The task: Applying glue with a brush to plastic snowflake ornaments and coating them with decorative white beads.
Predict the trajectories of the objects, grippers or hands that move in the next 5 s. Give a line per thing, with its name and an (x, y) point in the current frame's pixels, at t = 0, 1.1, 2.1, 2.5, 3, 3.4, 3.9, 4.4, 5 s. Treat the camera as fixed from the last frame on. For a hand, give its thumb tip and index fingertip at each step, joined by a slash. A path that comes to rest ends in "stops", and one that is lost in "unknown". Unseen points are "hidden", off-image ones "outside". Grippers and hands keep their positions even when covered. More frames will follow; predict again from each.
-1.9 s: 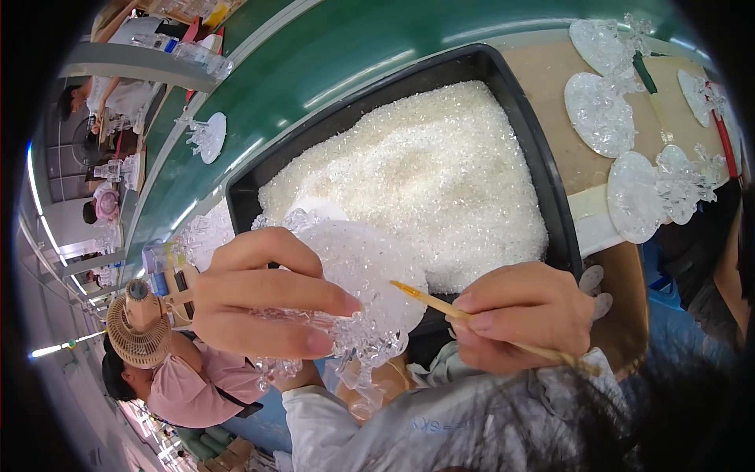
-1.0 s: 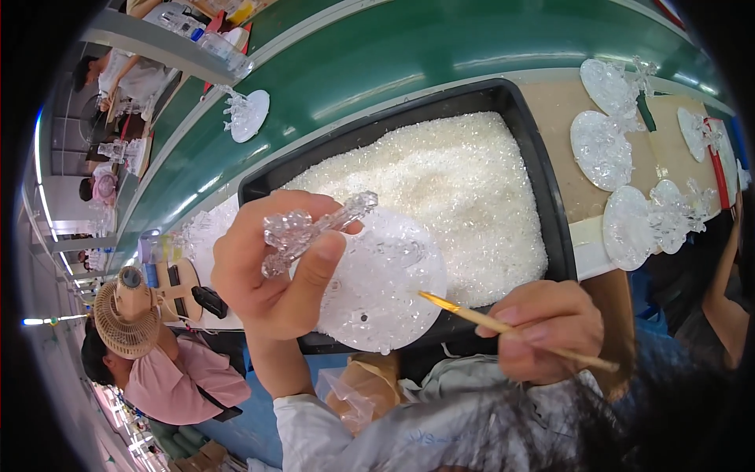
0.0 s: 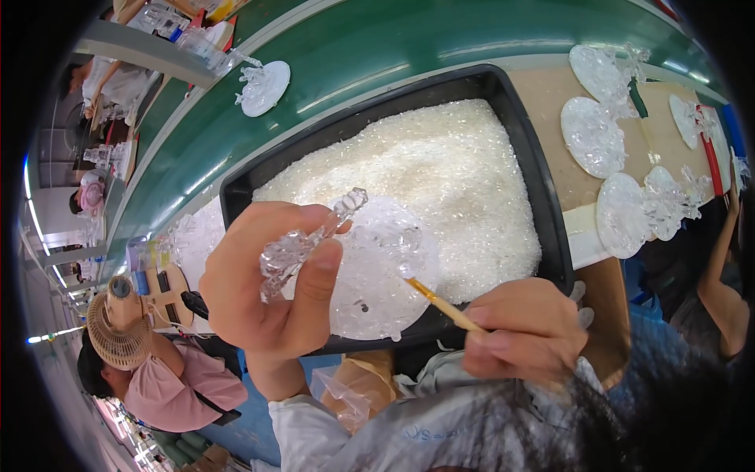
thin wooden glue brush: (481, 332) (516, 306) (505, 331) (506, 334) (488, 343) (479, 347) (496, 335) (510, 326) (510, 334)
clear snowflake ornament on round base: (360, 260) (359, 275) (362, 271) (364, 265) (367, 261) (363, 257) (362, 253) (355, 250) (350, 253)
left hand: (332, 238)/(308, 213) (328, 288)/(298, 259) (349, 259)/(332, 230) (343, 255)/(334, 225) (332, 248)/(320, 227) (326, 243)/(299, 220) (307, 248)/(273, 218) (283, 237)/(247, 208) (289, 235)/(255, 201)
right hand: (465, 337)/(490, 337) (483, 300)/(517, 293) (457, 311)/(485, 308) (457, 317)/(485, 316) (453, 337)/(482, 343) (448, 352)/(464, 340) (467, 333)/(505, 344) (470, 312)/(511, 319) (477, 335)/(515, 337)

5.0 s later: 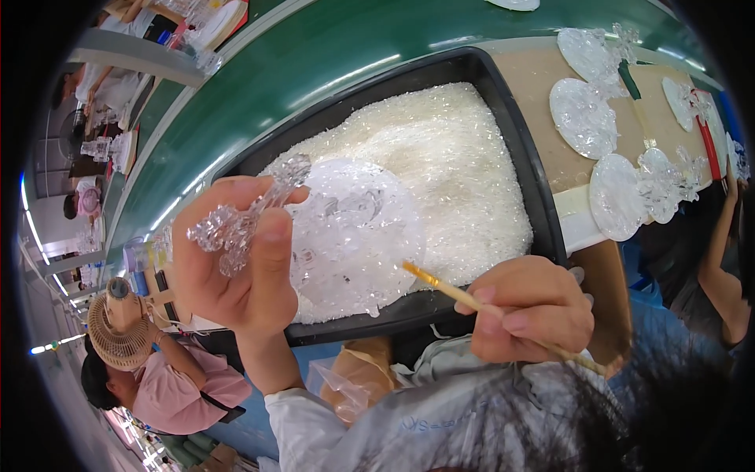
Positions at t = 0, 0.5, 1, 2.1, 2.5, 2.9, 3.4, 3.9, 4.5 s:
thin wooden glue brush: (500, 315) (491, 308) (491, 310) hidden hidden hidden (423, 131) (465, 106) (481, 159)
clear snowflake ornament on round base: (330, 234) (322, 232) (321, 230) (334, 15) (347, 11) stops
clear snowflake ornament on round base: (513, 4) (513, 4) (513, 4) outside (603, 8) outside (398, 112) (443, 163) (469, 167)
left hand: (269, 217)/(237, 186) (274, 219)/(232, 177) (263, 217)/(228, 189) outside (336, 69)/(338, 27) (427, 195)/(414, 128) (409, 240)/(380, 184) (421, 260)/(379, 187) (416, 245)/(372, 167)
right hand: (467, 317)/(505, 317) (474, 301)/(502, 307) (466, 305)/(494, 311) unknown

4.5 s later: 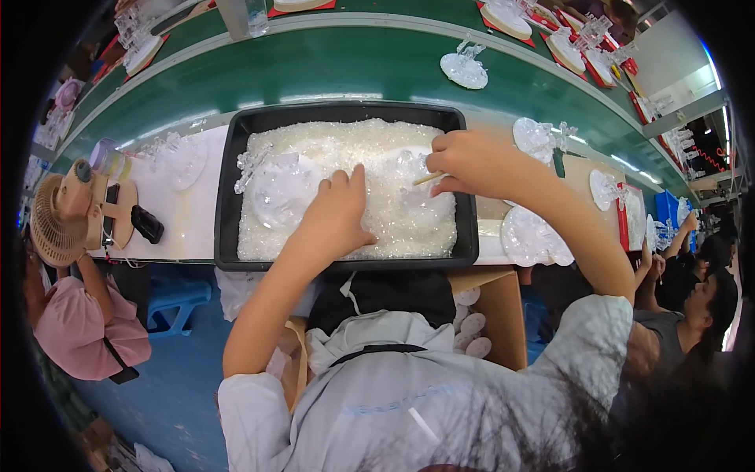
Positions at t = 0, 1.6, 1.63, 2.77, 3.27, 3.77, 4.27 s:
thin wooden glue brush: (436, 176) (435, 227) (432, 230) (438, 202) (452, 210) (431, 152) hidden
clear snowflake ornament on round base: (422, 184) (374, 175) (372, 175) (360, 161) (375, 157) (380, 142) (361, 167)
left hand: (366, 229)/(359, 161) (345, 133)/(352, 118) (348, 135)/(356, 123) (317, 157)/(314, 151) (314, 158)/(321, 141) (373, 145)/(379, 101) (374, 136)/(378, 112)
right hand: (438, 194)/(448, 171) (426, 192)/(422, 177) (425, 192)/(422, 178) (413, 189)/(417, 188) (420, 199)/(424, 199) (424, 149)/(426, 88) (426, 135)/(407, 82)

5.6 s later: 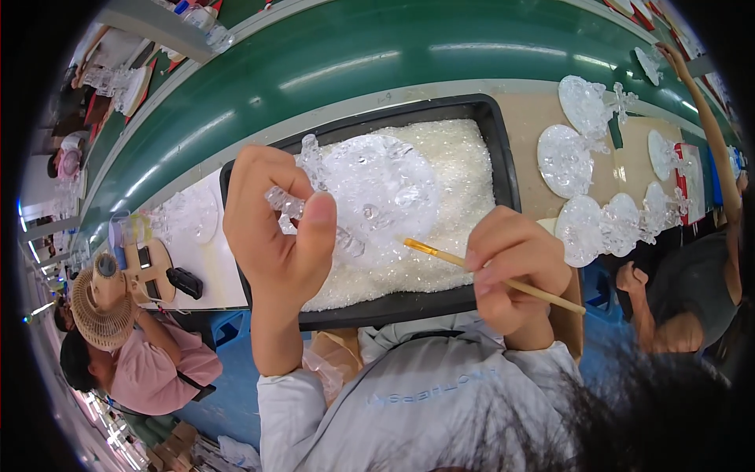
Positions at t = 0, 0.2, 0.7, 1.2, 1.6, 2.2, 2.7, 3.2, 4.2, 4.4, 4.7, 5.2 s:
thin wooden glue brush: (491, 275) (489, 276) (496, 274) (493, 275) (467, 299) (471, 299) (483, 278) (439, 291) (471, 289) (476, 290) (472, 294) (479, 294)
clear snowflake ornament on round base: (361, 195) (355, 202) (354, 198) (353, 199) (357, 200) (373, 190) (360, 199) (371, 223) (360, 226) stops
left hand: (329, 190)/(301, 196) (327, 197)/(297, 203) (303, 225)/(286, 213) (298, 252)/(278, 224) (346, 300)/(297, 250) (339, 266)/(305, 226) (300, 229)/(298, 194) (330, 245)/(309, 197) (311, 272)/(293, 205) (306, 287)/(286, 206) (299, 288)/(274, 208) (302, 283)/(278, 208)
right hand: (479, 278)/(485, 273) (475, 277)/(477, 272) (481, 277)/(488, 271) (479, 279)/(488, 275) (451, 308)/(460, 305) (467, 337)/(482, 315) (475, 294)/(496, 285) (428, 298)/(432, 290) (458, 299)/(460, 293) (464, 301)/(467, 294) (463, 305)/(468, 297) (460, 308)/(473, 301)

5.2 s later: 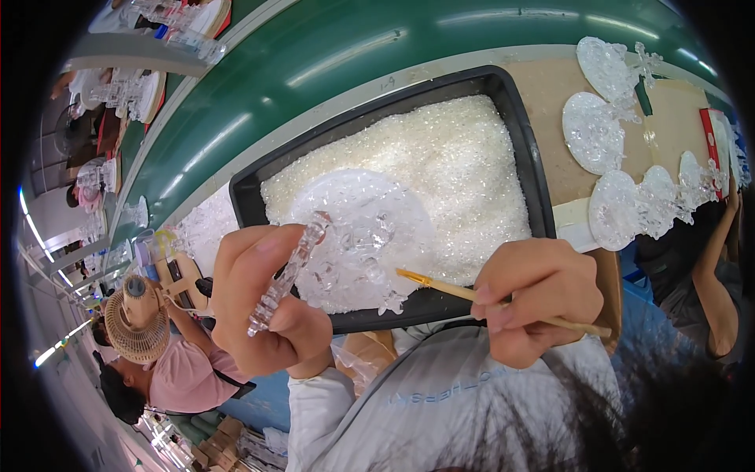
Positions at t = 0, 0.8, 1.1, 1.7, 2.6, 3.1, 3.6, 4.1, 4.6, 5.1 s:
thin wooden glue brush: (500, 302) (479, 313) (476, 313) (468, 305) (511, 302) (465, 310) (465, 309) (464, 317) (464, 313) (496, 314)
clear snowflake ornament on round base: (349, 244) (356, 254) (357, 257) (351, 255) (343, 257) (342, 250) (343, 247) (334, 251) (339, 250) (342, 249)
left hand: (288, 320)/(267, 231) (314, 307)/(270, 214) (312, 287)/(288, 229) (300, 292)/(279, 228) (292, 303)/(276, 228) (306, 298)/(274, 226) (300, 287)/(274, 231) (280, 299)/(263, 234) (274, 306)/(259, 236) (251, 314)/(245, 240)
right hand: (480, 317)/(491, 313) (443, 298)/(451, 298) (439, 297)/(450, 294) (440, 304)/(458, 296) (494, 315)/(513, 311) (431, 323)/(453, 315) (432, 328)/(455, 314) (436, 344)/(458, 321) (438, 336)/(459, 323) (468, 345)/(492, 323)

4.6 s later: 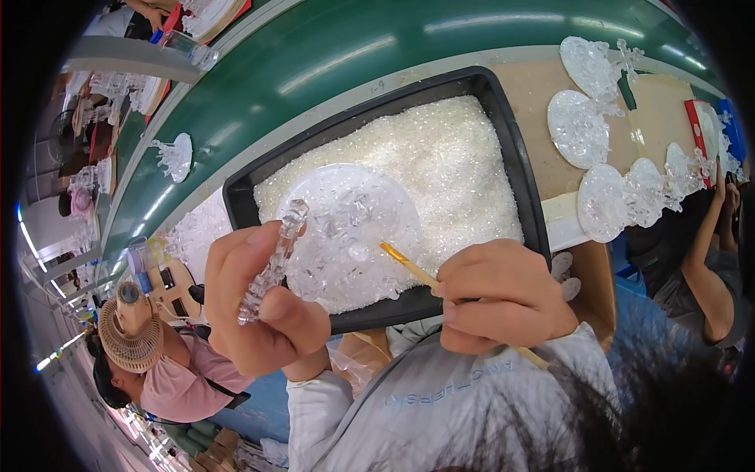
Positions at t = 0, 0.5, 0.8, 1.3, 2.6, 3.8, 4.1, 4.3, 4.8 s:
thin wooden glue brush: (460, 302) (492, 300) (492, 299) (525, 306) (489, 300) (485, 290) (457, 277) stops
clear snowflake ornament on round base: (335, 240) (338, 240) (333, 241) (338, 259) (360, 287) (348, 239) (352, 252) (356, 255) (359, 252)
left hand: (272, 293)/(255, 229) (248, 303)/(241, 234) (234, 317)/(220, 237) (292, 363)/(258, 306) (355, 387)/(352, 365) (271, 220)/(265, 186) (284, 234)/(272, 194) (285, 252)/(271, 201) (288, 256)/(272, 210)
right hand: (435, 327)/(456, 311) (466, 332)/(488, 309) (466, 337)/(489, 309) (511, 350)/(532, 327) (473, 313)/(486, 312) (466, 309)/(495, 306) (442, 273)/(442, 274) (434, 267)/(430, 267) (437, 267)/(436, 268)

